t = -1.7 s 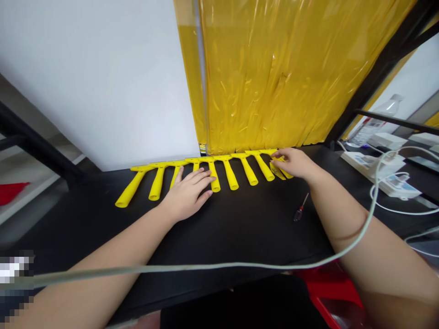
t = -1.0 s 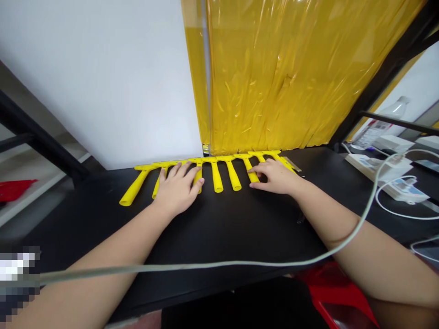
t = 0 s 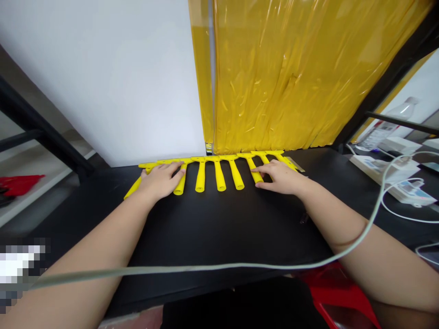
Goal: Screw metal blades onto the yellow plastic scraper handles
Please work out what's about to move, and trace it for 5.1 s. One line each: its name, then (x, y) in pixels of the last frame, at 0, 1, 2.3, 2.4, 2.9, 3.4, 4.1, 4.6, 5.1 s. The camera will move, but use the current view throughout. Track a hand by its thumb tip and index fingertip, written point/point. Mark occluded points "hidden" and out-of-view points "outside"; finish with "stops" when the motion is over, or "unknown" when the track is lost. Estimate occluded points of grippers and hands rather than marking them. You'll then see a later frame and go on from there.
yellow plastic scraper handle: (253, 168) (253, 168) (253, 168) (253, 168) (253, 168) (255, 170) (258, 154) (213, 213) (213, 220)
small screwdriver with dark red handle: (305, 218) (305, 218) (305, 218) (305, 218) (305, 218) (305, 218) (305, 218) (305, 218) (283, 192)
metal scraper blade: hidden hidden hidden hidden hidden hidden hidden (228, 162) (245, 200)
left hand: (182, 168)/(181, 162) (161, 163)/(158, 160) (213, 195)/(223, 181) (213, 195)/(224, 180) (214, 197)/(225, 181) (214, 198)/(225, 181) (224, 191)/(229, 179) (225, 193)/(228, 188) (223, 218)/(227, 210)
right hand: (256, 184)/(251, 173) (256, 178)/(255, 168) (242, 184)/(234, 181) (242, 184)/(234, 181) (246, 179)/(241, 170) (251, 178)/(254, 167) (259, 166)/(263, 161) (290, 209)/(281, 200) (284, 199)/(284, 196)

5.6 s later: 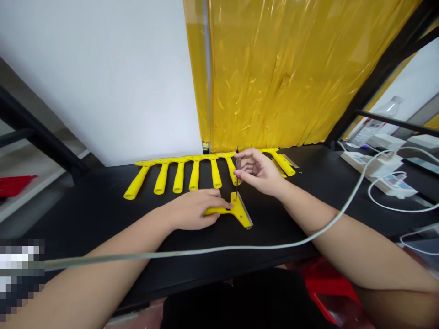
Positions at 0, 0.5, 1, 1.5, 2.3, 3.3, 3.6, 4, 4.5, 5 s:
small screwdriver with dark red handle: (237, 174) (237, 178) (240, 179) (240, 179) (237, 178) (237, 179) (238, 181) (238, 184) (240, 181) (240, 180)
right hand: (235, 173)/(235, 159) (234, 181)/(234, 168) (235, 172)/(239, 168) (237, 169)/(242, 168) (232, 172)/(236, 167) (238, 173)/(236, 168) (239, 170)/(239, 169) (240, 166)/(243, 170) (242, 160)/(242, 169) (240, 161)/(240, 172)

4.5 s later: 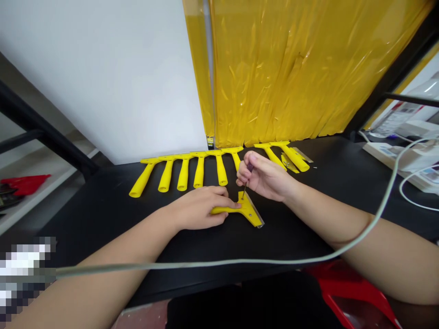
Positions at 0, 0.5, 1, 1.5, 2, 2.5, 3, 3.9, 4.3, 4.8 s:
small screwdriver with dark red handle: (247, 178) (246, 177) (251, 177) (256, 172) (254, 191) (253, 191) (252, 193) (249, 186) stops
left hand: (225, 214)/(242, 209) (225, 213)/(244, 210) (224, 214)/(242, 213) (223, 213)/(235, 215) (224, 212)/(232, 215) (224, 212)/(237, 213) stops
right hand: (248, 154)/(248, 165) (246, 155)/(246, 168) (248, 155)/(245, 168) (254, 145)/(251, 166) (255, 177)/(257, 187) (256, 180)/(257, 187) (255, 199)/(256, 195) (252, 178)/(246, 184) (251, 169)/(241, 192) (247, 169)/(247, 192)

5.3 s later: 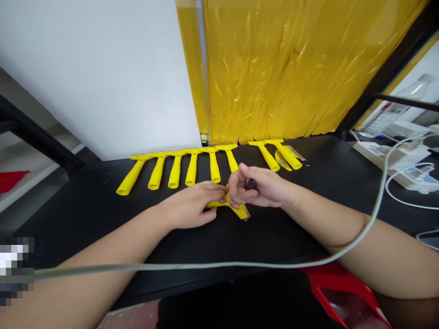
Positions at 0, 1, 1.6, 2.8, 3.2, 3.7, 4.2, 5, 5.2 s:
yellow plastic scraper handle: (218, 204) (218, 203) (219, 203) (222, 203) (223, 203) (223, 202) (224, 199) (223, 193) (219, 187)
small screwdriver with dark red handle: (248, 187) (248, 191) (244, 188) (239, 174) (241, 174) (258, 166) (263, 182) (261, 186) (260, 188)
metal scraper blade: (248, 213) (248, 214) (249, 212) (247, 205) (248, 206) (249, 205) (252, 204) (224, 213) (224, 213)
left hand: (215, 209)/(228, 209) (215, 209)/(226, 210) (217, 208)/(226, 209) (219, 207)/(231, 205) (220, 207)/(231, 206) (221, 207)/(232, 206) (221, 204)/(232, 203) (218, 199)/(229, 195) (215, 192)/(224, 184)
right hand: (241, 163)/(235, 191) (243, 169)/(237, 196) (247, 174)/(243, 184) (241, 156)/(241, 167) (243, 154)/(242, 166) (245, 152)/(248, 164) (243, 190)/(251, 180) (241, 196)/(244, 188) (235, 197)/(238, 190)

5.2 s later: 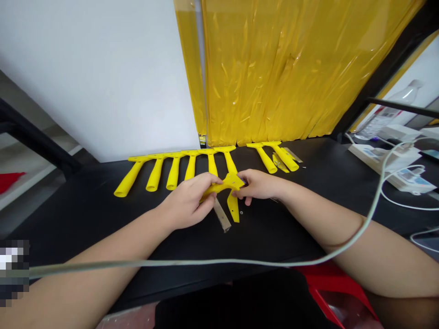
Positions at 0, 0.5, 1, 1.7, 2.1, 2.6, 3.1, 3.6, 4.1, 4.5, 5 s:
small screwdriver with dark red handle: (258, 189) (252, 184) (251, 190) (256, 187) (251, 191) (258, 191) (264, 191) (264, 190) (265, 189) (265, 188) (266, 193)
metal scraper blade: (222, 215) (222, 215) (222, 215) (222, 215) (222, 215) (240, 209) (251, 197) (252, 180) (257, 173) stops
yellow plastic clamp plate: (233, 207) (245, 203) (246, 205) (246, 202) (245, 204) (249, 207) (258, 195) (255, 171) (258, 166) stops
small metal nut: (241, 212) (241, 212) (241, 212) (241, 212) (241, 212) (241, 212) (241, 212) (241, 212) (241, 212) (252, 209) (267, 204)
left hand: (213, 194)/(222, 186) (213, 190)/(221, 184) (213, 190)/(221, 183) (213, 191)/(221, 185) (210, 188)/(218, 181) (211, 194)/(221, 188) (213, 198)/(223, 193) stops
right hand: (233, 199)/(237, 191) (242, 196)/(247, 187) (237, 198)/(231, 195) (250, 196)/(250, 198) (238, 203)/(233, 201) (251, 210)/(242, 213) (261, 204)/(253, 200) (254, 186)/(256, 184) (260, 173)/(261, 171) (266, 203)/(262, 198) (272, 204)/(268, 203)

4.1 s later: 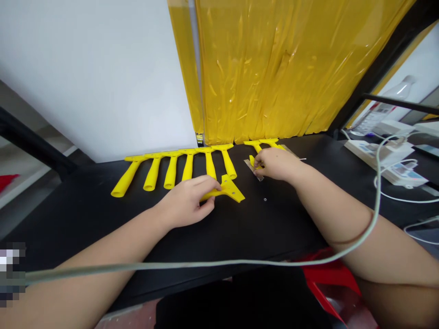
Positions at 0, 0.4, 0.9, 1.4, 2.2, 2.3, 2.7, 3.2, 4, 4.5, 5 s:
yellow plastic scraper handle: (216, 192) (216, 192) (217, 193) (218, 195) (217, 198) (217, 198) (220, 191) (221, 194) (214, 178) stops
small screwdriver with dark red handle: (262, 186) (262, 185) (264, 190) (265, 159) (258, 163) (256, 164) (251, 166) (245, 175) (251, 167) (262, 187) (262, 188)
left hand: (211, 197)/(221, 192) (212, 197)/(221, 193) (212, 198)/(221, 193) (212, 200)/(222, 196) (213, 200)/(222, 199) (213, 200)/(222, 199) (216, 196)/(225, 196) (218, 199)/(227, 197) (211, 187)/(218, 182) stops
right hand: (257, 171)/(258, 169) (264, 200)/(260, 195) (269, 201)/(265, 200) (260, 161)/(259, 163) (253, 170)/(255, 169) (252, 168)/(255, 168) (232, 174)/(231, 167) (230, 183)/(225, 178) (239, 175)/(237, 173) (235, 182)/(235, 180) (233, 186)/(241, 185)

